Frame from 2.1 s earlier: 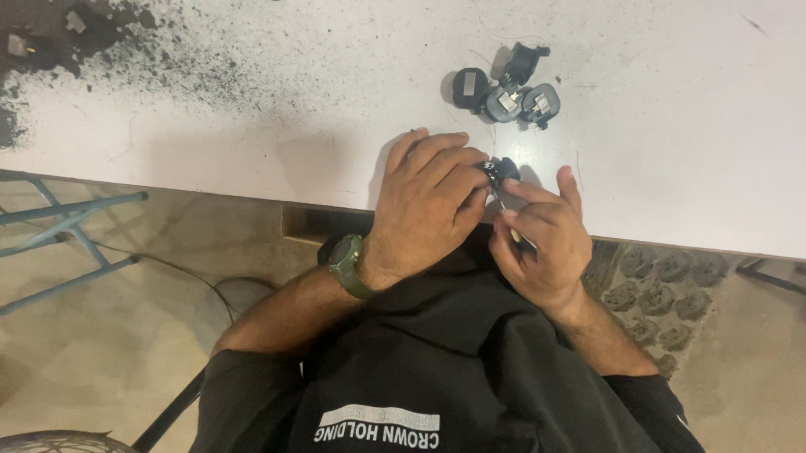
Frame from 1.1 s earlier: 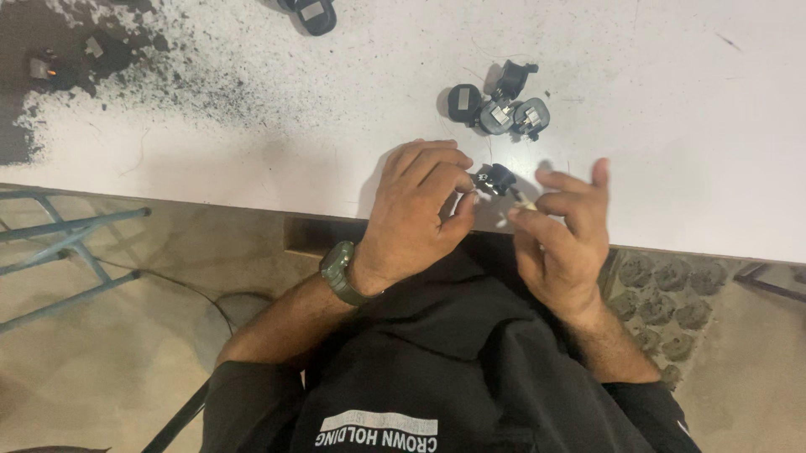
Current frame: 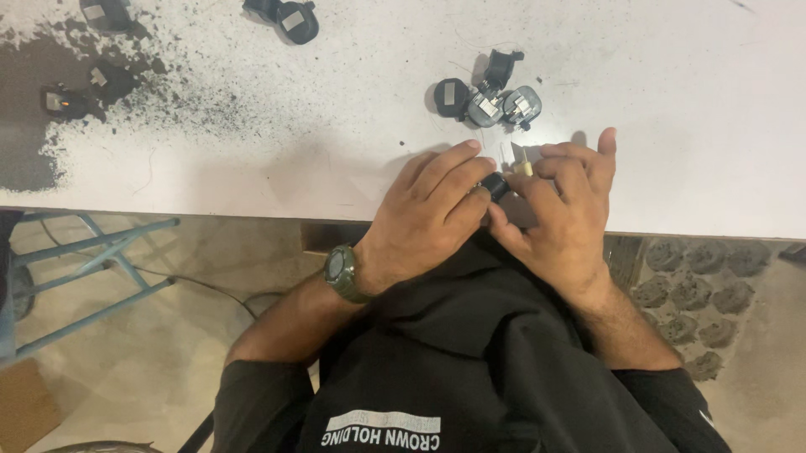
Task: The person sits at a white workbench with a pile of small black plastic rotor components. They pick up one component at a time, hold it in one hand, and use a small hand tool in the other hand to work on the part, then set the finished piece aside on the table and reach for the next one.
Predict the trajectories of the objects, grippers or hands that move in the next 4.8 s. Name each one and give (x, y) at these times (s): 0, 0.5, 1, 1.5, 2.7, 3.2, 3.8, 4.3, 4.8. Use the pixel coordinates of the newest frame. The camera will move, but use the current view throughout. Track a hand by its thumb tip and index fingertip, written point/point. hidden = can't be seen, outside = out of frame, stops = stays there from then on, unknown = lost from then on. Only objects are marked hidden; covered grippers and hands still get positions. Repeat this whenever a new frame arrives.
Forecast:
small knife with cream handle: (524, 165) (526, 161) (523, 229) (540, 231) (537, 162) (543, 162) (520, 219) stops
black plastic rotor component: (494, 187) (491, 187) (505, 191) (519, 187) (794, 78) stops
black plastic rotor component: (523, 106) (523, 106) (523, 106) (523, 106) (511, 194) (499, 180) stops
left hand: (484, 201)/(483, 191) (468, 193)/(463, 184) (492, 208)/(478, 202) (495, 202)/(487, 192) (492, 206)/(507, 186) (486, 199)/(486, 189) (486, 206)/(485, 196) (490, 202)/(488, 193) (483, 203)/(480, 193)
right hand: (493, 207)/(509, 179) (501, 206)/(515, 179) (513, 218)/(524, 214) (535, 209)/(539, 204) (519, 204)/(524, 175) (505, 205)/(530, 186) (510, 212)/(518, 209) (507, 215)/(516, 212) (511, 215)/(518, 219)

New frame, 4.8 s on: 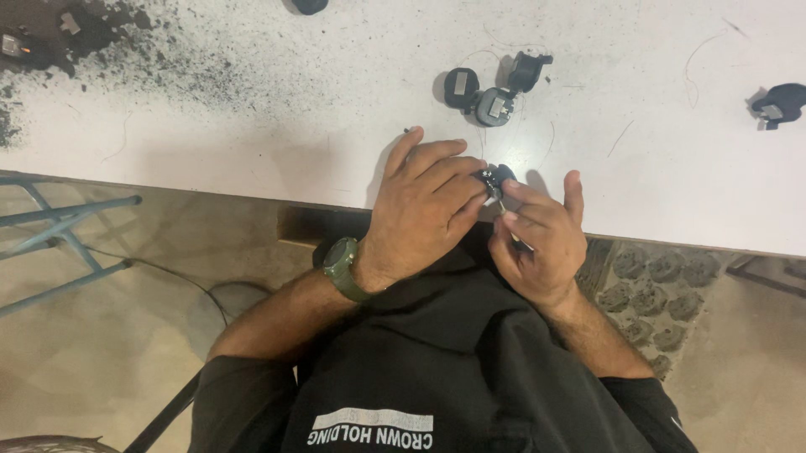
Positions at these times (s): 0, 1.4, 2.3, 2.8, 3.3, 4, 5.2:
small knife with cream handle: (508, 221) (527, 175) (526, 176) (533, 166) (520, 230) (608, 164) (536, 164)
black plastic rotor component: (497, 179) (501, 190) (507, 194) (504, 188) (512, 194) (668, 103) (761, 1)
black plastic rotor component: (494, 107) (494, 107) (494, 107) (494, 107) (494, 107) (507, 104) (509, 179)
black plastic rotor component: (461, 88) (461, 88) (461, 88) (461, 88) (461, 88) (497, 30) (509, 9)
left hand: (479, 201)/(477, 191) (477, 198)/(476, 183) (486, 202)/(483, 192) (474, 194)/(465, 188) (491, 203)/(476, 197) (513, 131)/(504, 72) (487, 201)/(497, 181)
right hand: (503, 216)/(512, 220) (494, 210)/(513, 189) (488, 211)/(509, 188) (503, 210)/(520, 185) (510, 222)/(521, 217) (602, 181)/(599, 170) (500, 199)/(523, 175)

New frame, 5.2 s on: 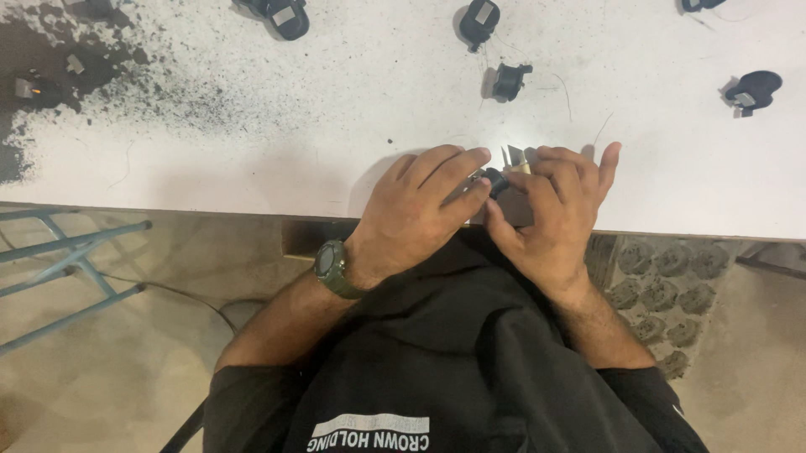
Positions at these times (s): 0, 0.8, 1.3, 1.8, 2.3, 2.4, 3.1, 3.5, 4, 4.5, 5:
small knife with cream handle: (521, 165) (510, 227) (504, 227) (496, 223) (495, 217) (496, 215) (513, 158) (511, 166) stops
left hand: (474, 203)/(482, 183) (476, 207)/(475, 194) (478, 204)/(476, 192) (470, 205)/(468, 193) (468, 198)/(473, 180) (467, 197)/(473, 180) (478, 180)/(466, 170) (471, 182)/(462, 179) (480, 172)/(474, 174) (475, 192)/(474, 184) (464, 206)/(466, 198)
right hand: (490, 201)/(509, 177) (495, 215)/(504, 210) (493, 217)/(502, 211) (491, 221)/(501, 223) (493, 211)/(497, 211) (491, 209)/(496, 208) (486, 198)/(499, 171) (483, 206)/(498, 183) stops

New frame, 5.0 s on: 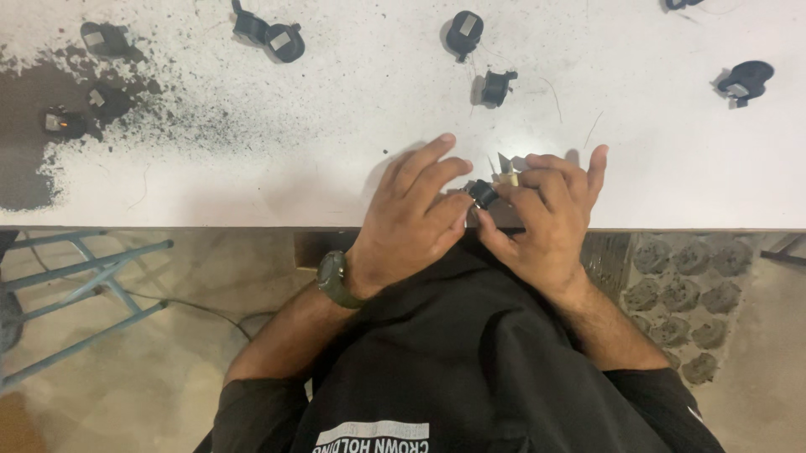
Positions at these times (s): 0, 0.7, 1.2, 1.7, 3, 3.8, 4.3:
small knife with cream handle: (510, 175) (528, 173) (507, 233) (508, 234) (507, 229) (508, 227) (513, 229)
left hand: (464, 211)/(464, 203) (464, 194)/(452, 192) (474, 209)/(464, 205) stops
right hand: (483, 211)/(498, 191) (498, 208)/(512, 193) (499, 224)/(506, 219) stops

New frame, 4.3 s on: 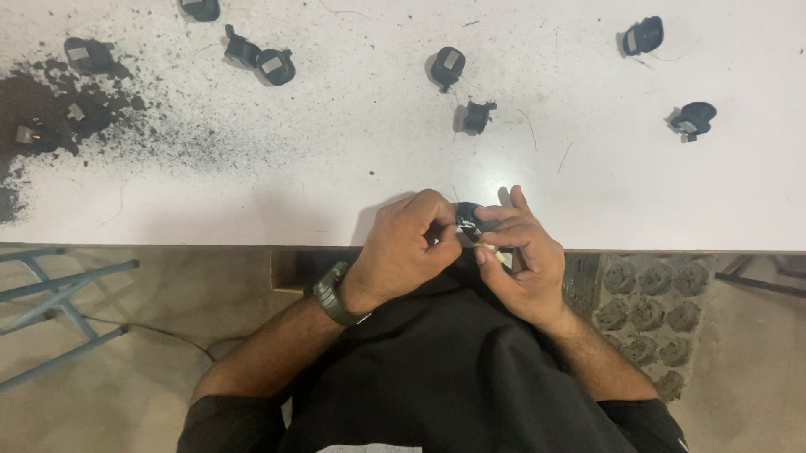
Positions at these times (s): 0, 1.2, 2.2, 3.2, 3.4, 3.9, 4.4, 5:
right hand: (479, 248)/(488, 239) (486, 251)/(493, 239) (484, 245)/(493, 245) (489, 252)/(502, 244) (487, 252)/(498, 248) (490, 249)/(496, 248) (494, 252)/(505, 245) (495, 254)/(503, 246)

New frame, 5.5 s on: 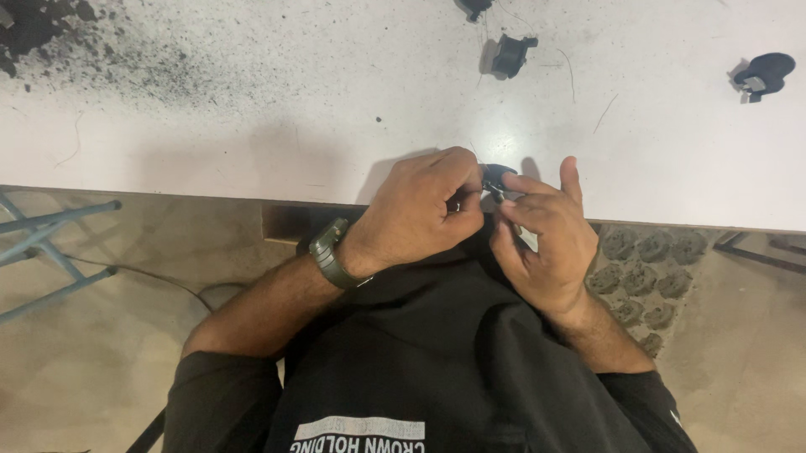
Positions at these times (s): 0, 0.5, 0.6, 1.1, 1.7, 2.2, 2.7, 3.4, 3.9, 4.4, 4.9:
small knife with cream handle: (510, 218) (516, 213) (515, 215) (512, 213) (512, 208) (516, 210) (520, 208) stops
left hand: (475, 197)/(466, 190) (475, 198)/(464, 191) (475, 198)/(465, 190) (473, 197)/(464, 191) (474, 194)/(463, 190) (476, 198)/(465, 191) (474, 199)/(463, 194) (475, 197)/(464, 194) (480, 195)/(485, 167) (481, 194)/(491, 167) (482, 193)/(491, 166)
right hand: (503, 212)/(512, 212) (506, 210)/(517, 209) (505, 210)/(515, 211) (503, 210)/(511, 209) (511, 214)/(520, 208) (508, 208)/(518, 207) (514, 211)/(522, 205) (515, 211)/(523, 202) (515, 205)/(529, 199) (511, 206)/(524, 203) (515, 206)/(533, 200)

